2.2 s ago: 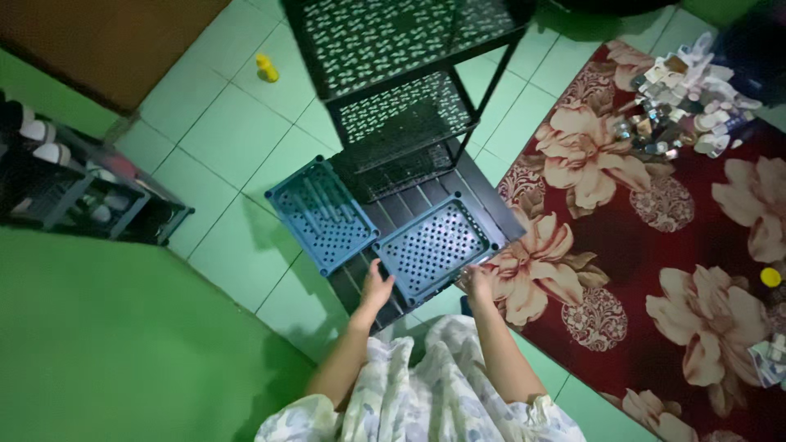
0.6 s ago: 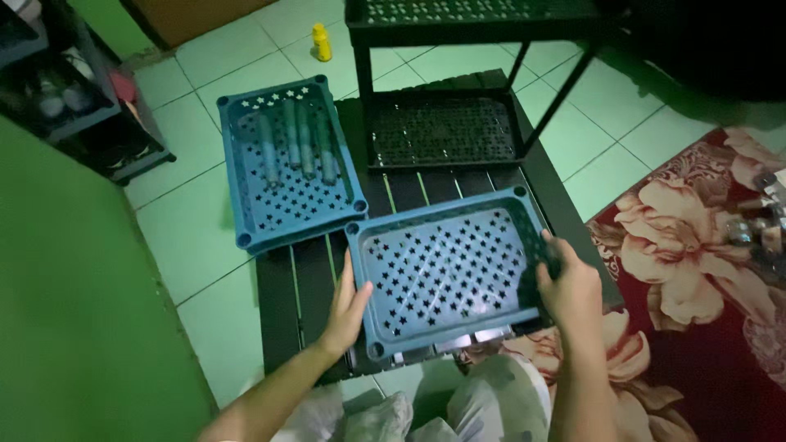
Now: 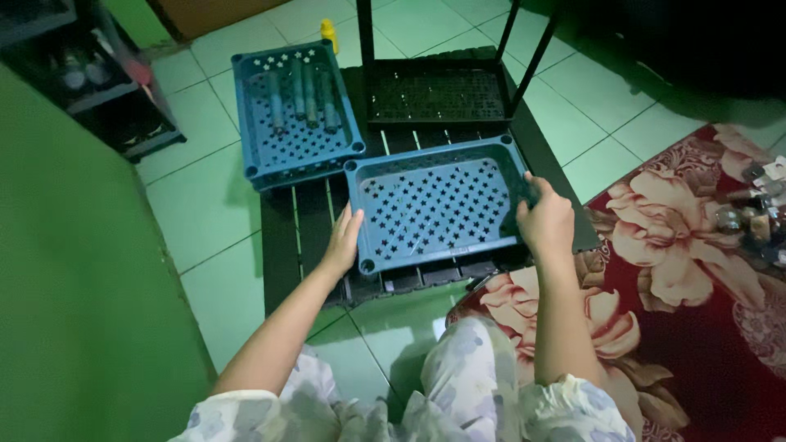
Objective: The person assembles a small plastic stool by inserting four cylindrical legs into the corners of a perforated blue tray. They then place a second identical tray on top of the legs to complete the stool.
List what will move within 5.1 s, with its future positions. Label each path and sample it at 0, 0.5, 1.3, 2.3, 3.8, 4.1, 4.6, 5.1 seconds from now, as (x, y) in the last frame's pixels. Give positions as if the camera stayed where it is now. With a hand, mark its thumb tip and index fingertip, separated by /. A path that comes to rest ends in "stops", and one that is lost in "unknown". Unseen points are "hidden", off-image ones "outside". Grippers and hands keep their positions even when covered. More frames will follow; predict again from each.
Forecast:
blue cylindrical leg: (328, 101) (328, 101) (328, 101) (328, 101) (638, 211) (619, 208) (596, 204) (585, 208)
left hand: (359, 212)/(361, 194) (366, 202)/(369, 183) (366, 199)/(366, 181) (398, 243)/(370, 199) (384, 248)/(368, 200) stops
right hand: (523, 201)/(530, 174) (528, 203)/(536, 177) (530, 195)/(539, 169) (473, 142)/(486, 108) (626, 212)/(619, 204) (614, 201)/(615, 197) (585, 179)/(585, 192) (573, 188)/(578, 209)

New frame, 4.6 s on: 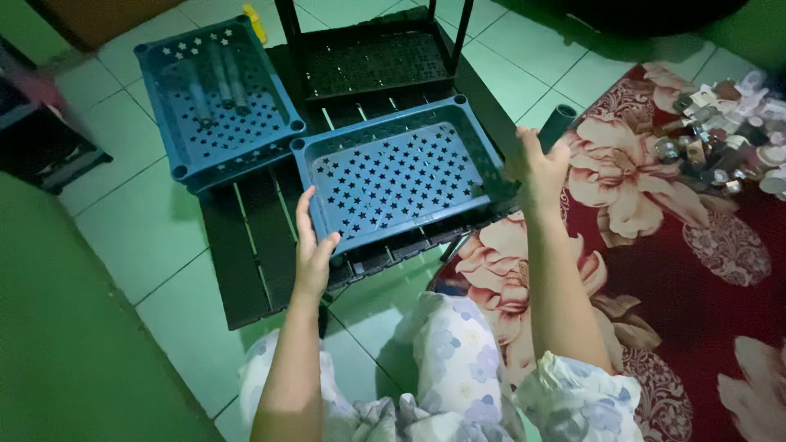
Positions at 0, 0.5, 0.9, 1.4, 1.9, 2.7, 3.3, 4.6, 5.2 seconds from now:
blue cylindrical leg: (538, 150) (528, 157) (531, 161) (522, 154) (528, 150) (526, 154) (524, 149) (499, 165) (499, 165)
blue cylindrical leg: (235, 77) (235, 77) (235, 77) (235, 77) (235, 77) (235, 77) (235, 77) (221, 69) (211, 85)
left hand: (337, 236)/(312, 188) (335, 238)/(317, 188) (330, 236)/(314, 187) (330, 233)/(311, 185) (330, 235)/(313, 185) (328, 232)/(311, 184) (328, 232)/(311, 185) (259, 225)/(233, 210) (261, 226)/(234, 210)
right hand: (524, 128)/(527, 141) (515, 140)/(524, 159) (508, 147)/(524, 172) (509, 145)/(517, 140) (519, 115)/(524, 133) (513, 123)/(521, 145) (514, 121)/(517, 137) (259, 116)/(236, 96) (240, 104)/(244, 95)

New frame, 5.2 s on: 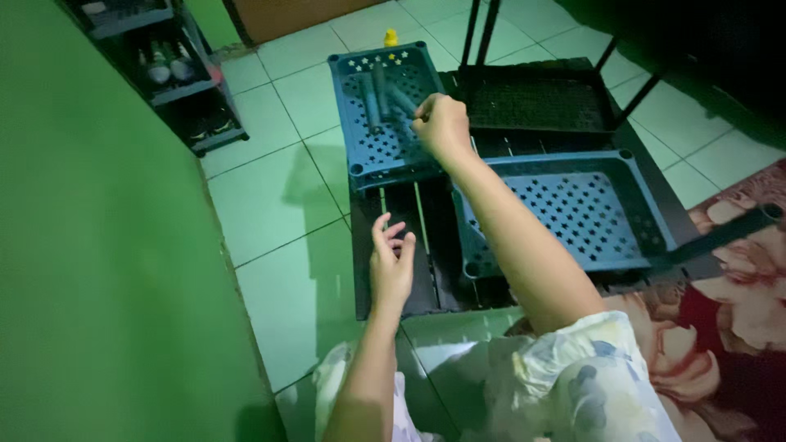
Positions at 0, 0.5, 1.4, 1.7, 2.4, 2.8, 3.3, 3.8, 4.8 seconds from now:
blue perforated tray: (565, 215) (565, 215) (565, 219) (565, 219) (568, 218) (565, 218) (568, 220) (553, 210) (551, 208)
blue cylindrical leg: (403, 102) (539, 151) (504, 227) (500, 227) (494, 238) (489, 245) (479, 245) (469, 229) (456, 224)
left hand: (411, 235)/(388, 214) (475, 277)/(458, 225) (477, 286)/(467, 229) (477, 288)/(465, 234) (476, 289)/(466, 250) (473, 291)/(461, 236) (478, 284)/(471, 248) (502, 217)/(491, 219) (489, 220)/(474, 240)
right hand: (417, 122)/(422, 115) (515, 183)/(511, 164) (480, 213)/(496, 235) (477, 213)/(493, 234) (469, 234)/(489, 251) (464, 241)/(486, 256) (464, 253)/(470, 241) (526, 229)/(535, 234) (529, 235)/(534, 236)

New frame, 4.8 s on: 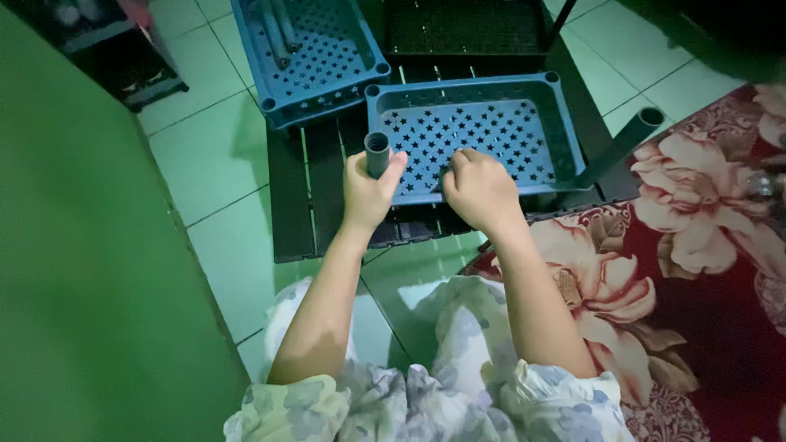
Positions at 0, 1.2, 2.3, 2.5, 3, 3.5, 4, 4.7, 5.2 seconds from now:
blue perforated tray: (470, 140) (473, 137) (492, 145) (515, 157) (484, 201) (432, 171) (453, 153) (461, 157) (461, 157)
blue cylindrical leg: (377, 163) (380, 157) (401, 168) (484, 223) (345, 56) stops
left hand: (403, 155)/(390, 178) (402, 149)/(392, 174) (416, 207)/(405, 183) (470, 256)/(460, 226) (381, 186)/(408, 185) (384, 211)/(367, 196) (419, 191)/(397, 178) (372, 179)/(368, 160) (323, 177)/(314, 165)
right hand: (451, 170)/(457, 171) (489, 167)/(494, 172) (464, 218)/(470, 203) (504, 212)/(506, 200) (586, 219)/(570, 212) (623, 134)/(583, 122) (555, 143)/(546, 129) (423, 123)/(408, 99) (295, 75)/(282, 55)

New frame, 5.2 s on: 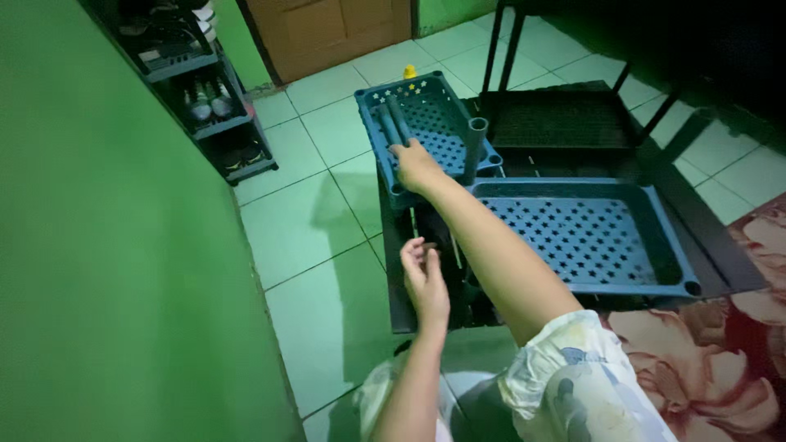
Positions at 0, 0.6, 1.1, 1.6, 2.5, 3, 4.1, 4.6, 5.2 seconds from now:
blue cylindrical leg: (392, 130) (381, 130) (622, 197) outside (754, 223) (756, 231) (751, 241) (732, 236) (728, 233)
left hand: (431, 251)/(421, 240) (437, 248)/(432, 236) (501, 295)/(475, 242) (505, 292)/(485, 251) (497, 293)/(479, 249) stops
right hand: (402, 166)/(393, 150) (403, 154)/(399, 144) (633, 234)/(620, 218) (758, 251)/(785, 244) (729, 201)/(729, 219) (722, 210)/(722, 232) (742, 222)/(745, 218) (727, 204)/(730, 214) (712, 202)/(713, 217)

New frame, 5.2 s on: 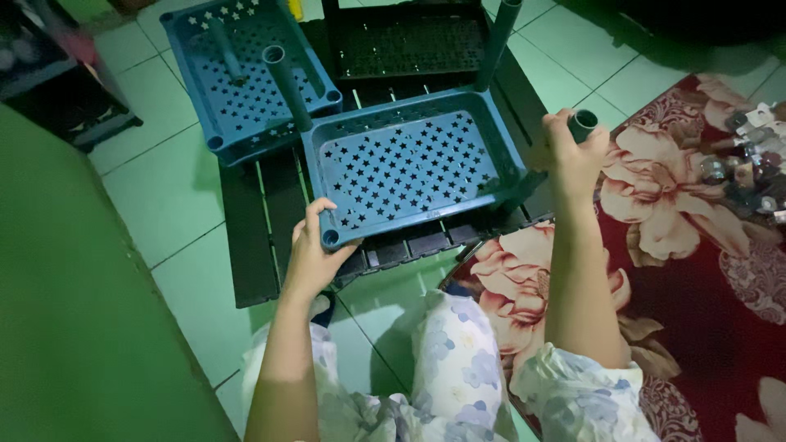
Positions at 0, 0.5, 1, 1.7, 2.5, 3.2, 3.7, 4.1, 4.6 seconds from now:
left hand: (360, 243)/(330, 203) (357, 242)/(327, 203) (359, 242)/(328, 202) (356, 242)/(327, 200) (358, 242)/(331, 198) (353, 240)/(325, 198) (352, 242)/(324, 202) (350, 243)/(321, 202) (361, 242)/(323, 186)
right hand: (552, 118)/(554, 133) (553, 145)/(562, 123) (557, 115)/(559, 124) (554, 114)/(554, 128) (538, 136)/(533, 159) (527, 132)/(533, 147) (528, 131)/(540, 150) (527, 135)/(542, 161) (547, 122)/(543, 137)

